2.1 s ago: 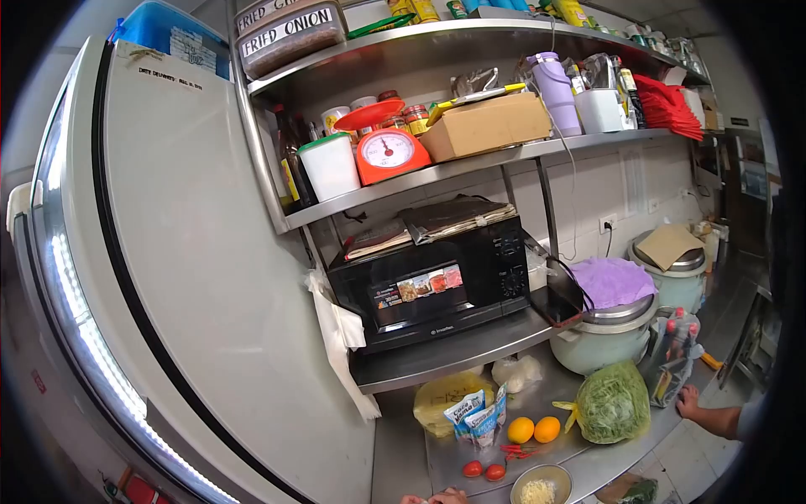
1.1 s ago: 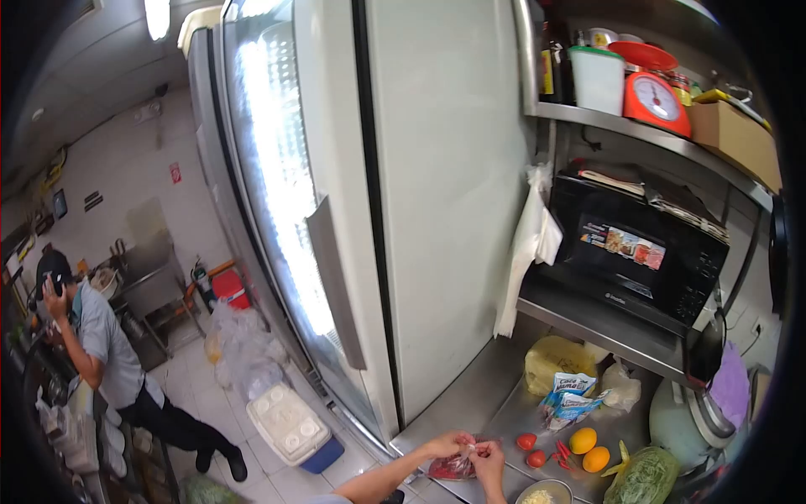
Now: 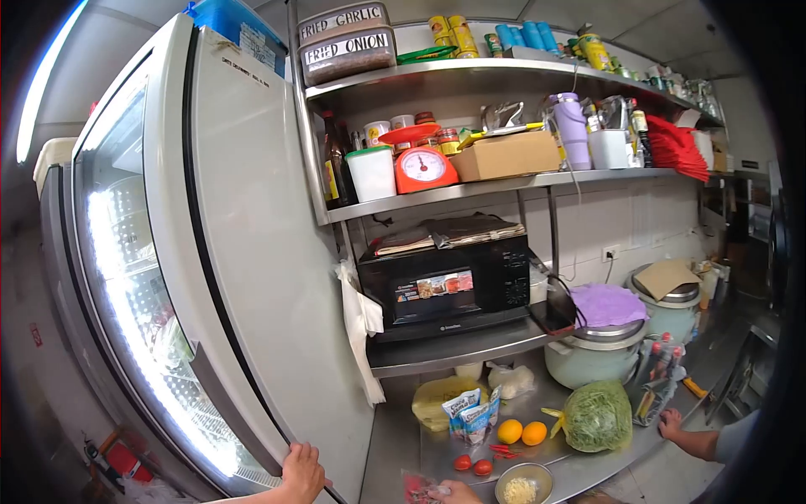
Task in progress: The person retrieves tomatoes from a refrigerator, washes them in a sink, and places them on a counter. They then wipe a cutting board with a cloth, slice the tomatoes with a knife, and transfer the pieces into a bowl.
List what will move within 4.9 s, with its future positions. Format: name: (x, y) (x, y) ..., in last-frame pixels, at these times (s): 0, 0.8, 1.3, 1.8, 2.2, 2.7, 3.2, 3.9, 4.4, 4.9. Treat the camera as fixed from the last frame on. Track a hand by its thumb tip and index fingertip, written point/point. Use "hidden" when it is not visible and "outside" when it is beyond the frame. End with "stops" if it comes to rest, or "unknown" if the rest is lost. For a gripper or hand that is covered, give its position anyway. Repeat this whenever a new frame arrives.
clear plastic bag of red chilies: (422, 488) outside (219, 396) stops
glass refrigerator door: (139, 290) (57, 386) (72, 412) (75, 322) (159, 364) (207, 441) stops
small steel bowl of chopped garlic: (523, 485) (523, 485) (523, 485) (523, 485) (523, 485) (524, 488) (547, 479) stops
red tomato: (462, 464) (462, 464) (462, 464) (462, 464) (462, 464) (462, 464) (454, 454) (443, 439) (448, 451) (465, 446)
red tomato: (482, 467) (482, 467) (482, 467) (482, 467) (482, 467) (482, 467) (483, 464) (443, 454) (446, 463) (465, 460)
bunch of small red chilies: (504, 451) (504, 451) (504, 451) (504, 451) (504, 451) (504, 451) (504, 451) (496, 450) (491, 449) (483, 449)
right hand: (432, 491)/(440, 490) outside (221, 421)/(230, 409) outside outside (538, 495)/(541, 488) (555, 489)/(557, 489) (484, 453)/(492, 443) (485, 452)/(487, 446) (464, 449)/(473, 436)

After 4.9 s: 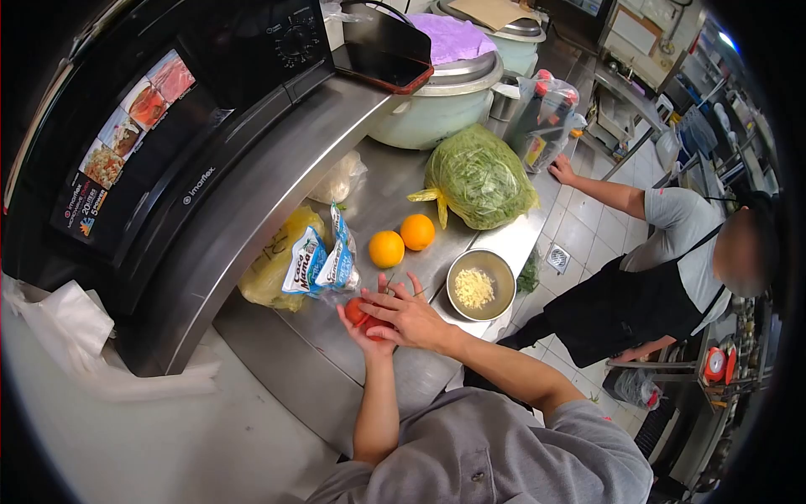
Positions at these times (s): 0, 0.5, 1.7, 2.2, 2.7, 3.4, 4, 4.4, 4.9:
small steel bowl of chopped garlic: (480, 285) (480, 285) (399, 502) outside outside outside hidden hidden hidden
red tomato: (356, 311) (359, 314) outside outside outside hidden outside hidden hidden
red tomato: (374, 329) (381, 329) outside outside outside hidden outside hidden hidden
bunch of small red chilies: (382, 300) (377, 312) outside outside outside hidden outside hidden hidden
left hand: (337, 308)/(364, 285) (341, 309)/(370, 303) outside outside unknown
right hand: (373, 334)/(365, 307) (521, 274)/(529, 258) (411, 491)/(404, 487) outside outside outside unknown

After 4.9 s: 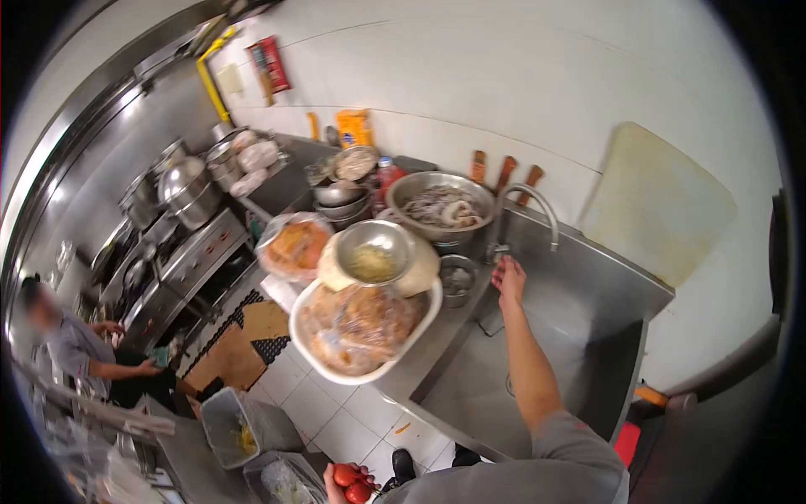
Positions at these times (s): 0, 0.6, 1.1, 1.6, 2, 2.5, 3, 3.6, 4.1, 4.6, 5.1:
red tomato: (344, 475) (505, 348) (534, 294) (557, 285) (559, 276) (561, 265) (563, 253) (506, 330) (470, 361) (495, 352) (428, 397)
red tomato: (358, 493) (508, 371) (535, 313) (543, 303) (549, 295) (556, 285) (559, 282) (505, 349) (469, 382) (492, 373) (425, 421)
bunch of small red chilies: (370, 481) (520, 359) (536, 309) hidden hidden hidden hidden hidden hidden hidden hidden
left hand: (325, 465)/(353, 470) (495, 331)/(516, 346) (528, 278)/(542, 291) (565, 290)/(554, 275) (557, 259)/(551, 263) (563, 255)/(532, 252) (577, 252)/(566, 259) (506, 313)/(510, 325) (466, 345)/(475, 355) (487, 337)/(497, 347) (423, 381)/(438, 389)
right hand: (501, 257)/(494, 257) (506, 246)/(499, 251) (529, 315)/(524, 307) (555, 286)/(537, 277) (561, 284)/(545, 274) (546, 270)/(542, 261) (505, 247)/(500, 242) (503, 248)/(499, 249) (499, 243)/(497, 253) (516, 295)/(517, 301) (464, 281)/(461, 281)

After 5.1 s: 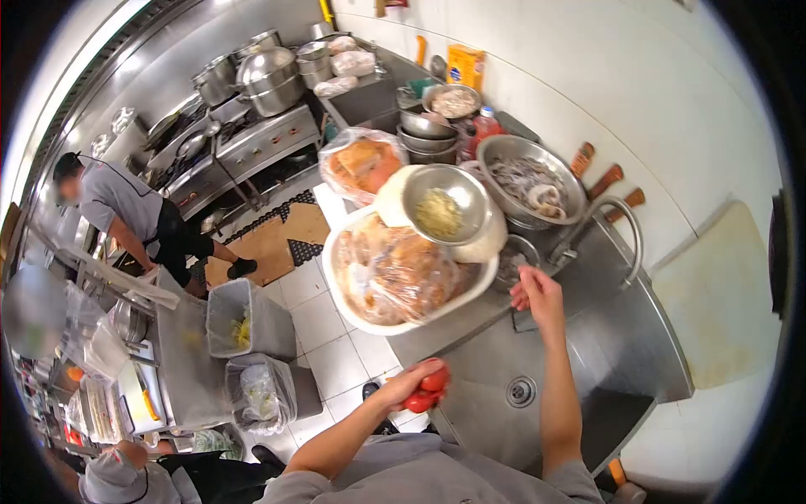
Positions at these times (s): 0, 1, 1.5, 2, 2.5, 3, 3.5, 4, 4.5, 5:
small steel bowl of chopped garlic: (446, 204) (278, 121) (237, 164) (200, 188) (176, 206) (112, 297) (103, 327) stops
red tomato: (435, 378) (209, 307) (255, 356) (168, 245) (146, 241) (126, 272) (118, 289) (121, 331) stops
red tomato: (419, 401) (213, 323) (263, 369) (174, 255) (153, 245) (134, 269) (127, 283) (127, 303) (127, 322) (127, 322)
left hand: (438, 361)/(448, 374) (206, 294)/(213, 305) (249, 343)/(256, 354) (169, 236)/(173, 243) (142, 240)/(148, 241) (121, 274)/(126, 273) (114, 294)/(119, 293) (119, 327)/(121, 334) (117, 334)/(119, 345) (129, 337)/(130, 344)
right hand: (526, 274)/(521, 273) (296, 98)/(294, 98) (249, 154)/(246, 155) (252, 170)/(253, 173) (181, 198)/(181, 201) (112, 285)/(114, 288) (114, 306)/(110, 315) stops

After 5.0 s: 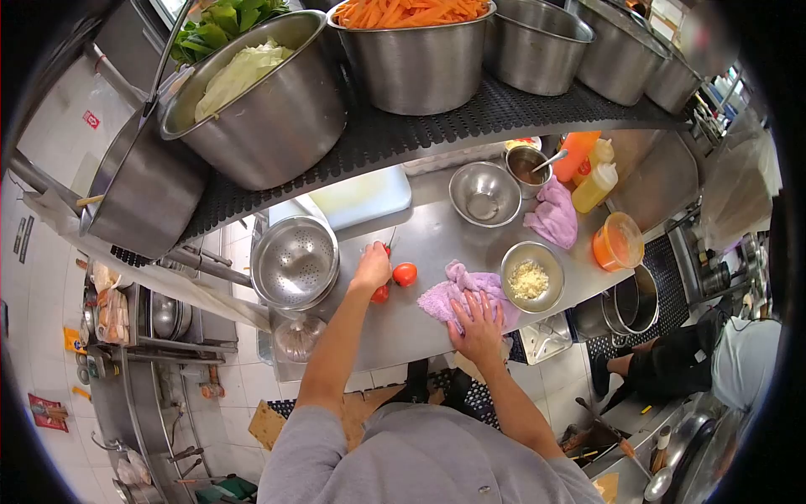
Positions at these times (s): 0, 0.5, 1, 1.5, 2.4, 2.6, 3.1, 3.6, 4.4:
red tomato: (404, 273) (404, 273) (404, 273) (404, 273) (404, 273) (404, 273) (404, 273) (404, 273) (423, 294)
bunch of small red chilies: (384, 251) (377, 218) (430, 181) (393, 233) (574, 265) stops
crumpled pink cloth: (462, 295) (466, 296) (466, 297) (466, 296) (480, 318) (476, 312) (474, 307) stops
left hand: (388, 265)/(382, 252) (386, 214)/(383, 215) (447, 187)/(429, 188) (399, 238)/(388, 239) (569, 271)/(571, 260) (569, 271)/(578, 259) unknown
right hand: (453, 324)/(456, 302) (455, 322)/(458, 300) (454, 322)/(459, 301) (457, 320)/(462, 299) (466, 322)/(472, 308) (459, 323)/(468, 300) unknown

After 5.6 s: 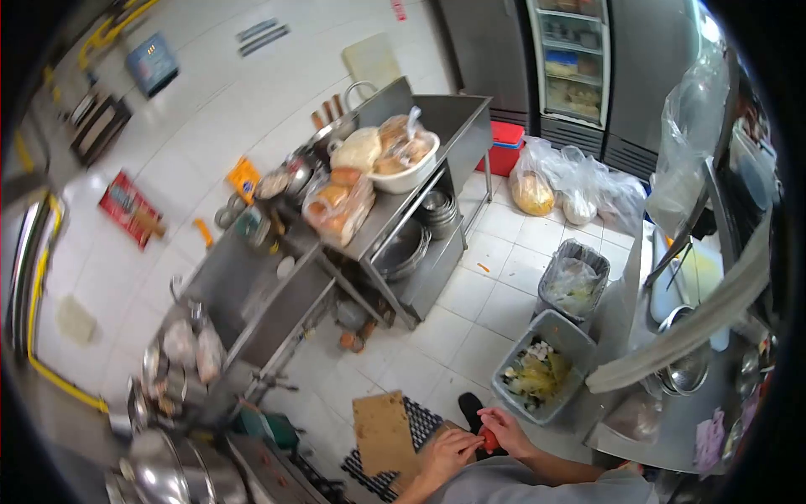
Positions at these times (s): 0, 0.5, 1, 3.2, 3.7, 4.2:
red tomato: (487, 436) hidden hidden (700, 156) hidden hidden
red tomato: hidden hidden (492, 296) (689, 203) hidden hidden
left hand: (479, 443)/(479, 436) (427, 297)/(428, 296) (505, 240)/(508, 247) (664, 73)/(665, 72) unknown
right hand: (485, 412)/(478, 412) (431, 275)/(430, 266) (505, 215)/(507, 207) (703, 159)/(700, 159) unknown

